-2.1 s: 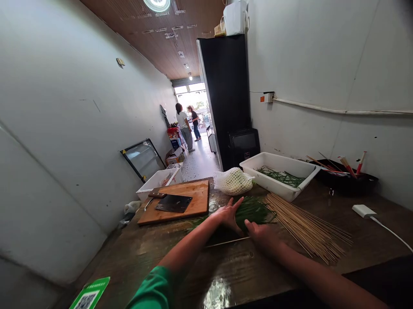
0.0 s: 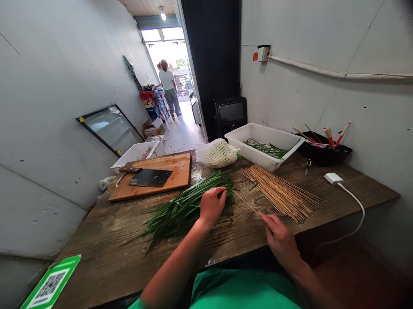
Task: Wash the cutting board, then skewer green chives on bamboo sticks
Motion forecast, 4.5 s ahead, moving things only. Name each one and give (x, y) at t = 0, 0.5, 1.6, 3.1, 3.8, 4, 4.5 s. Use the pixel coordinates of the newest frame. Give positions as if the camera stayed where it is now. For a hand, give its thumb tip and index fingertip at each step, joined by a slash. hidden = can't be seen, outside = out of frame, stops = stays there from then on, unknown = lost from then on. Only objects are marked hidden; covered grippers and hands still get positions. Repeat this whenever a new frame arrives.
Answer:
single green chive: hidden (224, 208) (226, 205) (227, 205) (227, 205) (228, 206) (236, 226)
left hand: (225, 191)/(227, 190) (228, 195)/(230, 194) (228, 196)/(231, 194) (228, 196)/(231, 195) (229, 197)/(233, 196) (231, 198)/(235, 197) (231, 198)/(231, 197)
right hand: (266, 223)/(256, 212) (264, 225)/(255, 212) (265, 225)/(255, 213) (266, 225)/(256, 213) (265, 225)/(255, 213) (265, 225)/(255, 213) (258, 216)/(251, 209)

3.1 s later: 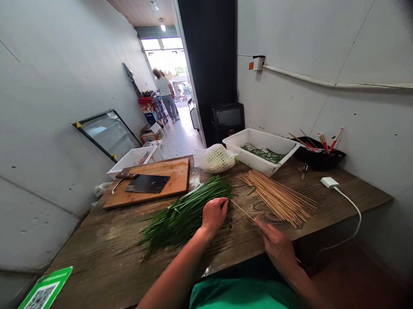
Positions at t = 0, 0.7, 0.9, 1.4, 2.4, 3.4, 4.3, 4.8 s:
single green chive: (225, 210) (225, 210) (226, 212) (234, 233) (232, 236) stops
left hand: (226, 202)/(229, 200) (227, 203)/(231, 201) (229, 204)/(233, 203) (230, 204)/(229, 203) (221, 205)/(221, 203) (218, 198)/(219, 199) (221, 199)/(223, 199) (222, 201)/(223, 200)
right hand: (264, 231)/(254, 219) (264, 231)/(254, 219) (263, 230)/(254, 219) (256, 222)/(249, 214) stops

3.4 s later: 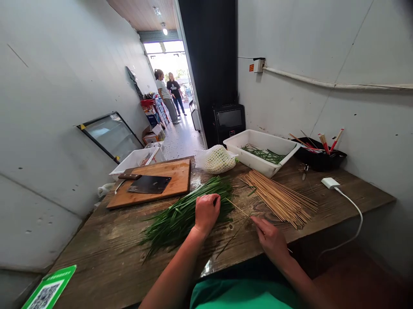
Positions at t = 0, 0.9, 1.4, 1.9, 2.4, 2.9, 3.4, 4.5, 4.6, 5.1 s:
left hand: (219, 198)/(220, 199) (222, 199)/(223, 199) (223, 201)/(224, 200) (223, 200)/(224, 199) (222, 200)/(224, 199) (223, 200)/(225, 199) (223, 199)/(225, 199) (223, 200)/(225, 200) (223, 200)/(226, 200) (228, 203)/(231, 203)

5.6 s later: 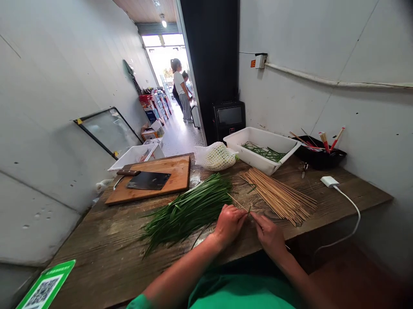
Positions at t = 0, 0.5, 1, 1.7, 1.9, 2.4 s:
single green chive: (246, 217) (238, 232) stops
left hand: (246, 214)/(247, 217) (223, 205)/(223, 204) (224, 200)/(224, 203) (223, 196)/(225, 197) stops

